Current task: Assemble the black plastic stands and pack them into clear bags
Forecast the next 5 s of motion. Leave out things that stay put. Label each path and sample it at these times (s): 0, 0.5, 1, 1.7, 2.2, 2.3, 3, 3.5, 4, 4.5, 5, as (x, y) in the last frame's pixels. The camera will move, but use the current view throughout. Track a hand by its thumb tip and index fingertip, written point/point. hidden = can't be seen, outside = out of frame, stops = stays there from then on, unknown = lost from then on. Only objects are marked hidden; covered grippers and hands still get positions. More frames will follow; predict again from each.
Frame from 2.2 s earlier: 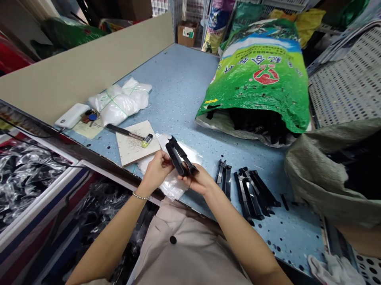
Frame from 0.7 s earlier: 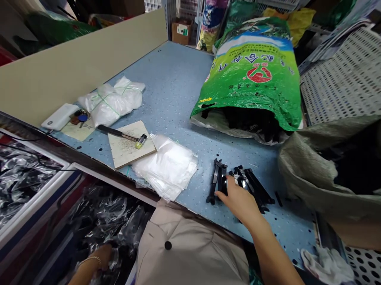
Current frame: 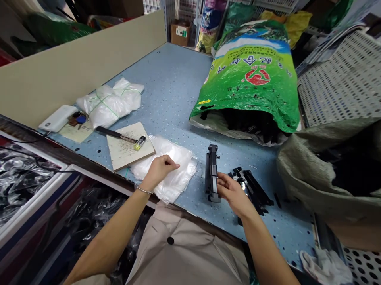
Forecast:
black plastic stand set: (212, 173) (181, 155) (182, 157) (179, 177) (189, 173) (189, 173) hidden hidden hidden hidden hidden
black plastic stand set: (239, 182) (239, 182) (239, 182) (239, 182) (239, 182) (239, 182) (241, 196) (225, 189) (199, 165) (173, 156) (174, 155)
clear plastic bag: (175, 173) (167, 174) (168, 177) (166, 180) (172, 173) (172, 173) hidden hidden hidden hidden hidden
clear plastic bag: hidden hidden hidden hidden hidden hidden hidden (175, 167) (171, 173) (166, 181) (166, 182)
left hand: (179, 166)/(173, 168) (163, 165)/(158, 165) (168, 166)/(163, 163) (160, 177)/(167, 161) (156, 184)/(168, 172) (158, 184)/(170, 167) unknown
right hand: (213, 185)/(211, 175) (180, 167)/(180, 166) (184, 168)/(184, 168) (184, 187)/(175, 188) (192, 185)/(181, 182) (190, 185)/(180, 182) (246, 200)/(248, 201) (231, 200)/(229, 191) (200, 175)/(194, 174) (173, 166)/(170, 165) (175, 165)/(173, 165)

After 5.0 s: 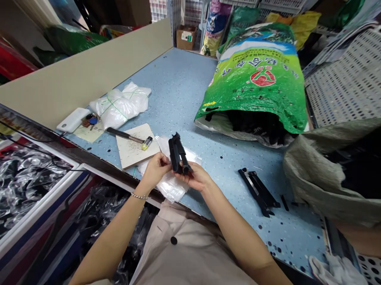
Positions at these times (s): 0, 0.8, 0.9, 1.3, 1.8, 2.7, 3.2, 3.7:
black plastic stand set: (179, 155) (178, 170) (180, 168) (137, 218) hidden hidden hidden hidden
black plastic stand set: (259, 192) (259, 192) (259, 192) (259, 192) (251, 186) (201, 159) (191, 155) (191, 155)
clear plastic bag: (172, 180) (167, 179) (170, 173) (138, 205) hidden hidden hidden hidden
left hand: (173, 166)/(164, 163) (159, 169)/(165, 152) (164, 175)/(173, 158) (139, 237)/(149, 225) unknown
right hand: (181, 164)/(179, 164) (181, 179)/(175, 181) (179, 176)/(176, 177) (212, 193)/(207, 185) (255, 195)/(253, 193) (202, 169)/(197, 169) (192, 167)/(187, 166) (191, 167)/(188, 168)

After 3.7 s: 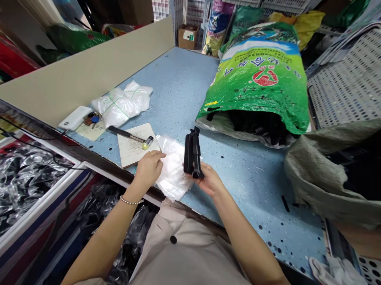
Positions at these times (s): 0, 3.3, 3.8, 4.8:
right hand: (192, 166)/(189, 167) (248, 122)/(249, 126) (257, 160)/(253, 154) (248, 192)/(241, 189)

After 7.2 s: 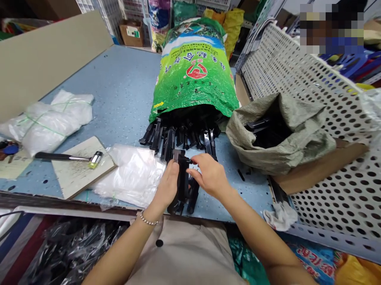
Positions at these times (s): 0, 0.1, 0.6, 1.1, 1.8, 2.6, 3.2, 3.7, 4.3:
black plastic stand set: (180, 179) (180, 178) (174, 183) (189, 204) stops
black plastic stand set: hidden hidden hidden (187, 164) (179, 178) (200, 205) stops
black plastic stand set: hidden hidden hidden hidden hidden (165, 162) (160, 162) (174, 182) hidden
left hand: (179, 163)/(183, 163) (179, 163)/(184, 166) (178, 170)/(178, 169) (187, 162)/(188, 154) (180, 165)/(181, 168) (167, 158)/(175, 156) (166, 163)/(166, 156) (175, 182)/(170, 175) (185, 156)/(189, 154)
right hand: (190, 165)/(190, 162) (188, 156)/(190, 162) (188, 175)/(192, 176) (203, 170)/(198, 160) (176, 205)/(183, 201) (178, 161)/(177, 164) (171, 179)/(178, 178) (192, 141)/(198, 135) (198, 172)/(191, 177)

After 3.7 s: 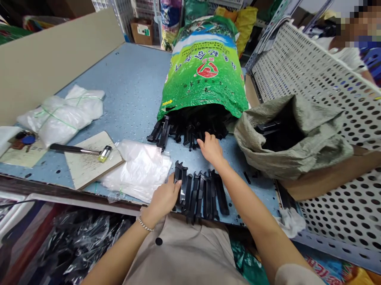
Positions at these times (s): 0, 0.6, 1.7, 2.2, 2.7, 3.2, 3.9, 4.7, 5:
black plastic stand set: (219, 193) (219, 193) (225, 180) (232, 172) stops
black plastic stand set: (208, 196) (208, 196) (217, 189) (212, 177) stops
black plastic stand set: (179, 180) hidden (180, 167) stops
black plastic stand set: hidden (192, 166) hidden (171, 190) (178, 166) (171, 162) (141, 153) (148, 148) (142, 176)
clear plastic bag: hidden hidden hidden hidden (149, 168) (147, 174) (135, 179) (137, 174) (132, 181)
left hand: (180, 181)/(175, 174) (192, 156)/(196, 153) unknown
right hand: (199, 141)/(205, 136) (205, 172)/(197, 177) (217, 197)/(223, 178) (202, 202)/(201, 184) (181, 189)/(183, 177) (178, 175)/(174, 173) (149, 161)/(149, 162) (154, 164)/(151, 166) (157, 175)/(150, 188)

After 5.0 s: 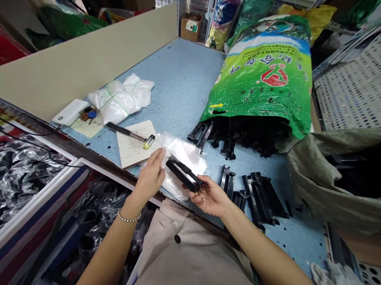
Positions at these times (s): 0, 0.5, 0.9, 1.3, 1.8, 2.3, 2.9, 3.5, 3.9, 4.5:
black plastic stand set: (238, 203) (238, 203) (238, 203) (238, 203) (238, 203) (238, 203) (238, 203) (238, 203) (234, 215) (220, 184)
black plastic stand set: (227, 181) (227, 181) (221, 186) (221, 181) (204, 168) (188, 162) (186, 179) (149, 217) hidden hidden
black plastic stand set: (183, 174) (161, 191) hidden hidden hidden hidden hidden hidden hidden hidden
clear plastic bag: (173, 176) (163, 178) hidden hidden hidden hidden hidden hidden hidden hidden
clear plastic bag: hidden hidden hidden (185, 166) (182, 173) (177, 180) (173, 180) (145, 199) hidden hidden
left hand: (162, 170)/(168, 151) (160, 217)/(169, 201) unknown
right hand: (198, 177)/(189, 188) (198, 205)/(190, 185) (225, 186)/(231, 183) (229, 185)/(227, 181) (204, 173)/(198, 171) (191, 167)/(188, 169) (192, 182)/(189, 184) (210, 211)/(200, 201) (245, 203)/(228, 196) (224, 189)/(216, 182)

